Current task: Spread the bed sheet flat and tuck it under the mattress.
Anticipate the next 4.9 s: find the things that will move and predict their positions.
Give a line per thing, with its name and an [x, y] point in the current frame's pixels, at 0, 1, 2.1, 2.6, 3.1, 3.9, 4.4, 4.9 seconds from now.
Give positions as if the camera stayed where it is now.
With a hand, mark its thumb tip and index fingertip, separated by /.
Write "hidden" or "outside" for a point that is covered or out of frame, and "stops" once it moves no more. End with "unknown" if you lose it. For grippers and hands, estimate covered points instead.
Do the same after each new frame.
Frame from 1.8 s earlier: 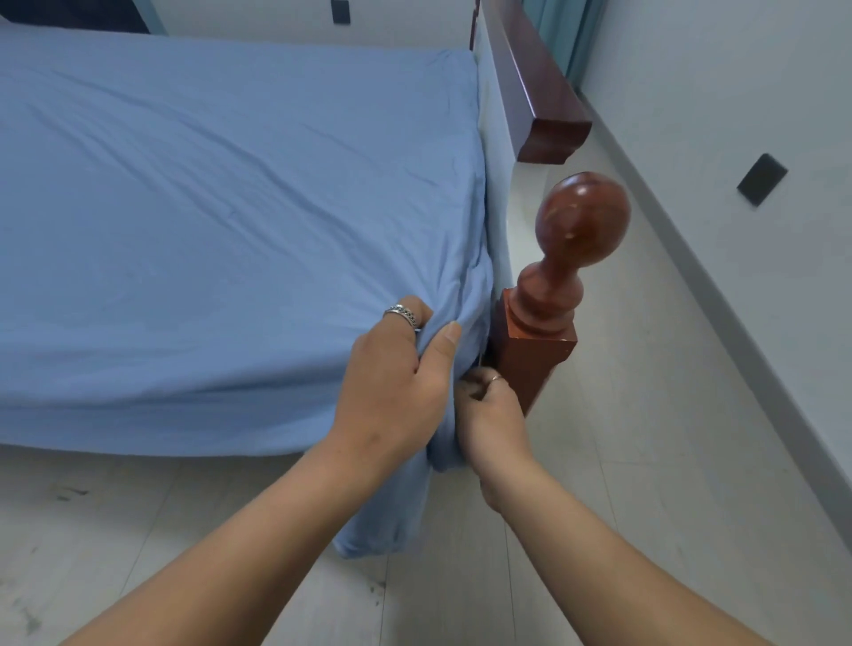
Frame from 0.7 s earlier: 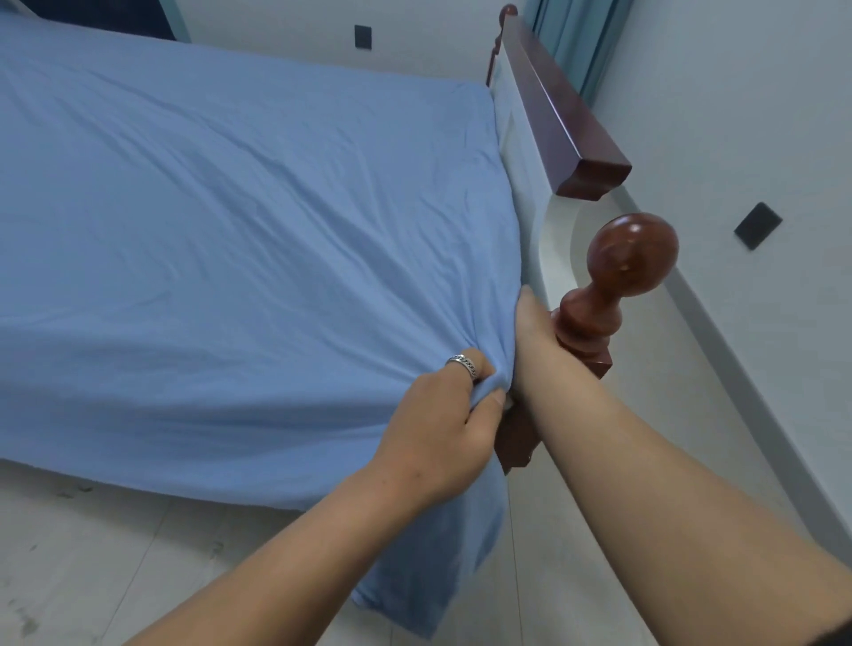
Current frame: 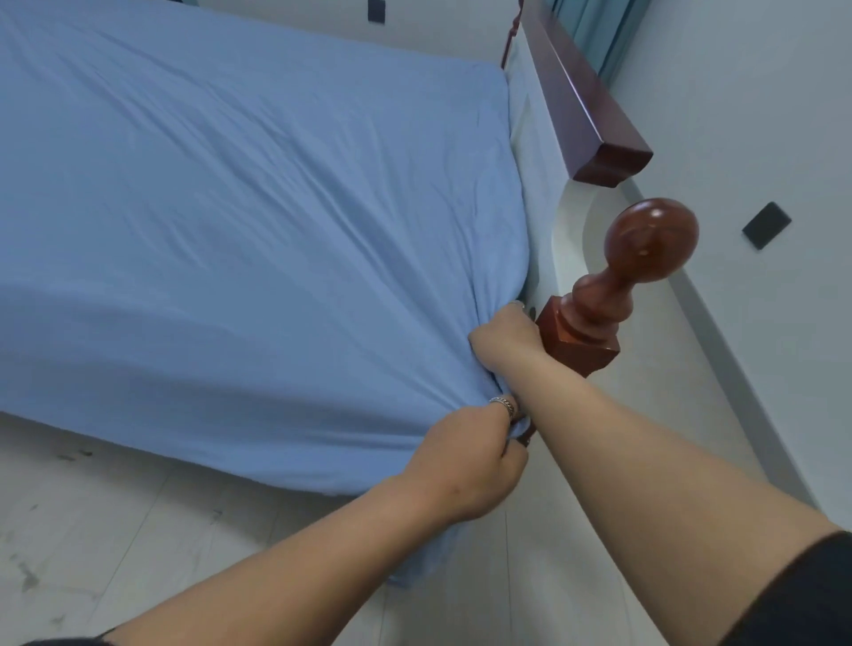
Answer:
blue bed sheet: [260, 233] [263, 210] [268, 206] [180, 120] [168, 39] [206, 137] [152, 146] [109, 129]
left hand: [511, 436]/[515, 431] [451, 540]/[443, 526] [394, 329]/[388, 300] [336, 533]/[320, 511] [251, 238]/[255, 226] [117, 266]/[114, 276] [58, 215]/[51, 203] outside
right hand: [484, 336]/[510, 324] [438, 305]/[465, 282] [424, 326]/[443, 297] [427, 376]/[443, 377] [333, 232]/[351, 220] [239, 244]/[251, 224] [182, 293]/[218, 234] [191, 224]/[243, 210]

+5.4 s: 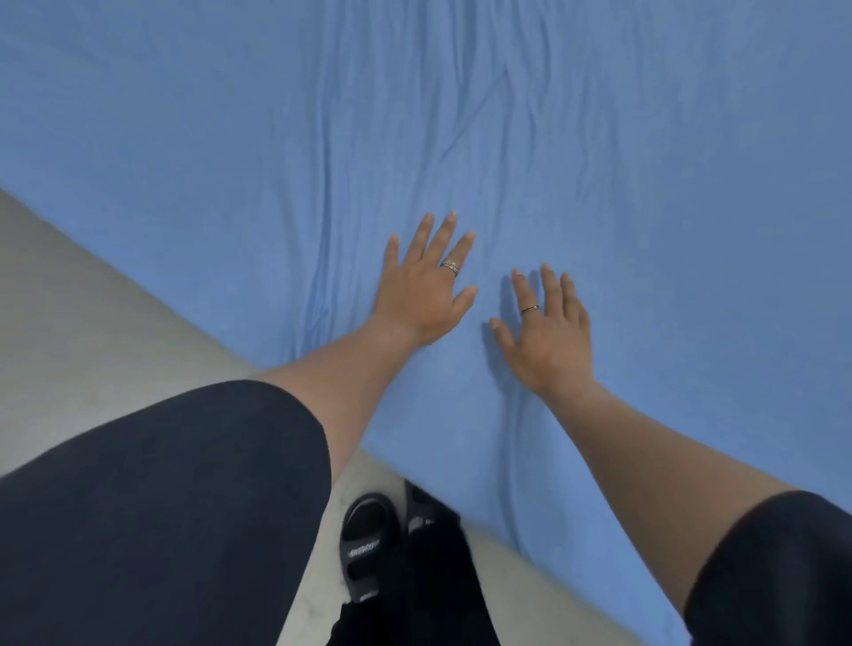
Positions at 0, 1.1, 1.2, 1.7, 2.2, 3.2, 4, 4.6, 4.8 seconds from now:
blue bed sheet: [493, 213] [336, 127] [297, 112] [140, 21] [84, 14] outside outside outside outside
left hand: [470, 290]/[461, 241] [138, 265]/[154, 303] [107, 276]/[125, 311] [57, 220]/[50, 238] outside outside outside outside outside
right hand: [496, 320]/[522, 274] [359, 271]/[393, 229] [352, 279]/[392, 235] [267, 187]/[302, 170] [175, 169]/[197, 124] [65, 45]/outside [57, 34]/[121, 35] outside outside

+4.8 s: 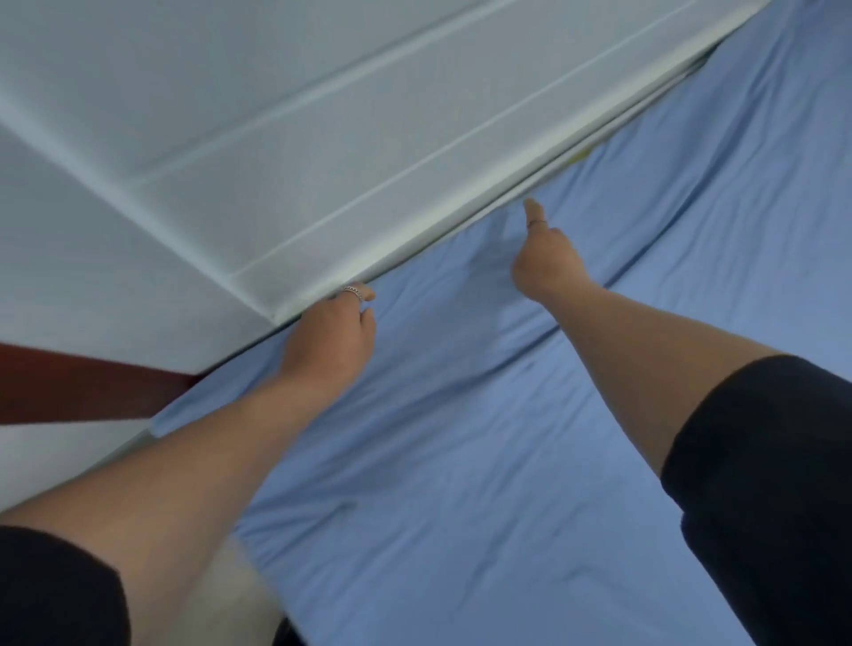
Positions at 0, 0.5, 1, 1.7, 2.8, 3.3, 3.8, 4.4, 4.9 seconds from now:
blue bed sheet: [559, 400] [582, 336] [615, 327] [494, 358] [502, 381] [570, 389] [628, 305] [729, 200] [770, 193]
left hand: [364, 307]/[366, 289] [361, 315]/[354, 282] [444, 330]/[434, 284] [276, 437]/[258, 388] [169, 462]/[156, 480] [413, 374]/[412, 332] [515, 268]/[508, 229] [553, 265]/[554, 233] [658, 192]/[640, 169]
right hand: [531, 254]/[533, 199] [481, 223]/[487, 198] [517, 274]/[552, 245] [392, 294]/[438, 258] [201, 470]/[210, 405] [452, 329]/[460, 285] [578, 197]/[592, 165] [602, 188]/[612, 162] [655, 165]/[641, 133]

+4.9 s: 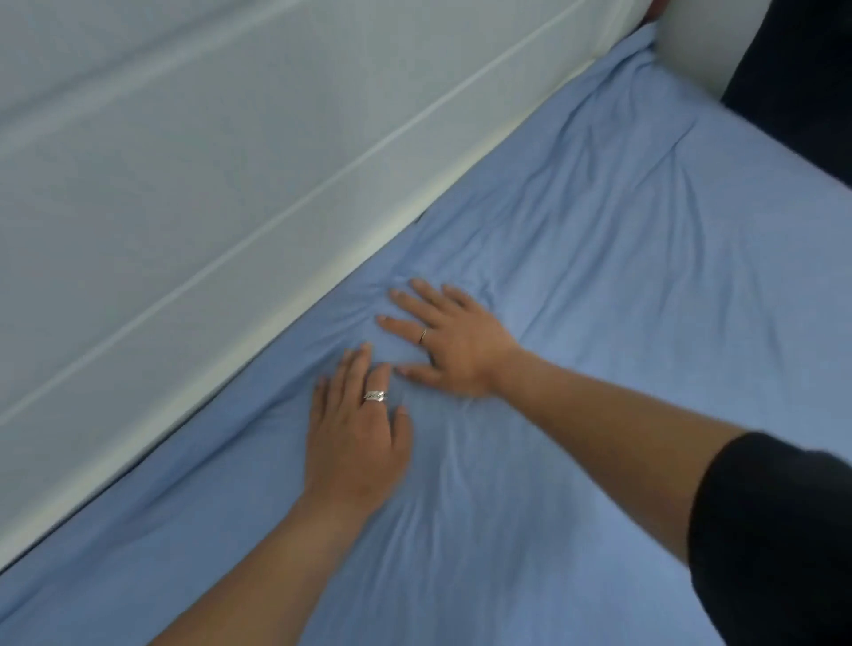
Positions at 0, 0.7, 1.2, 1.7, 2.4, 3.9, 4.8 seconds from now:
blue bed sheet: [559, 386] [593, 287] [589, 277] [625, 258] [612, 234] [658, 252] [651, 283]
left hand: [395, 413]/[381, 370] [498, 262]/[469, 223] [498, 263]/[469, 228] [564, 219]/[549, 183] [563, 225]/[547, 188] [562, 226]/[545, 189] [566, 220]/[549, 185]
right hand: [401, 361]/[387, 310] [514, 241]/[503, 205] [579, 165]/[586, 133] [583, 160]/[591, 125] [663, 58]/[683, 72] [662, 150]/[680, 128] [794, 174]/[808, 157]

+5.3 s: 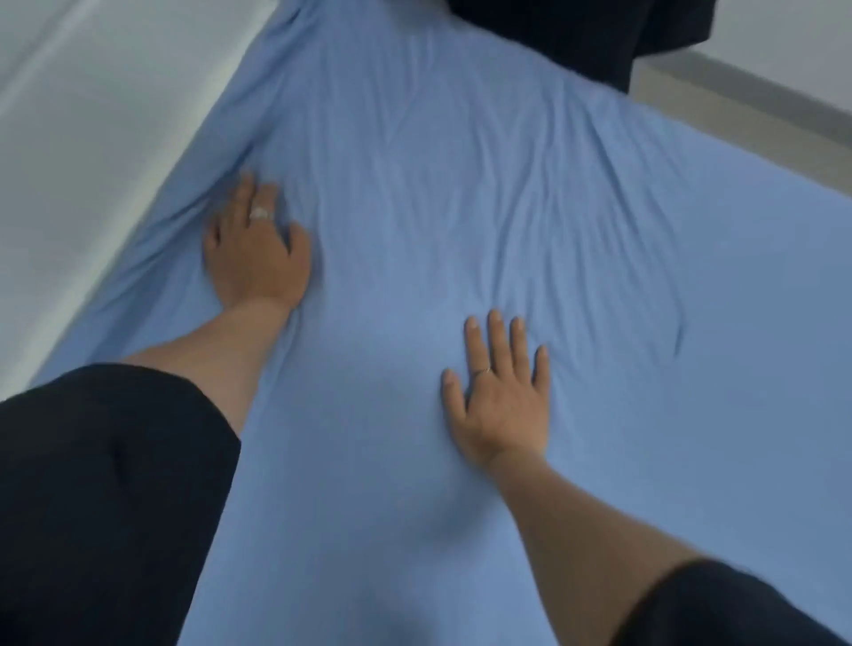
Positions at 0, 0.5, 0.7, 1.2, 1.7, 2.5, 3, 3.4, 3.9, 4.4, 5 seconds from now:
blue bed sheet: [466, 320] [359, 518] [287, 630] outside outside outside outside outside outside outside outside
left hand: [291, 229]/[267, 189] [259, 521]/[252, 454] outside/[151, 575] outside outside outside outside outside outside outside outside
right hand: [448, 377]/[473, 326] [451, 373]/[484, 322] [357, 573]/[394, 502] outside outside outside outside outside outside outside outside

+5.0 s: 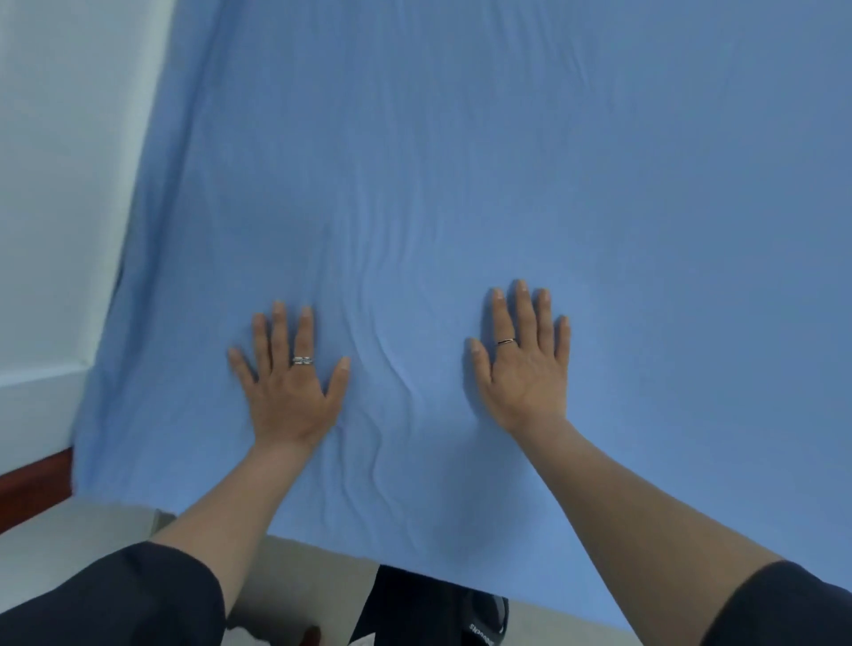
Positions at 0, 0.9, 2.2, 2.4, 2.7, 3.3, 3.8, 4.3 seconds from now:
blue bed sheet: [479, 280] [600, 299] outside outside outside outside outside outside
left hand: [338, 363]/[299, 314] [275, 483]/[251, 441] outside outside outside outside outside outside
right hand: [478, 342]/[503, 295] [521, 508]/[505, 481] outside outside outside outside outside outside

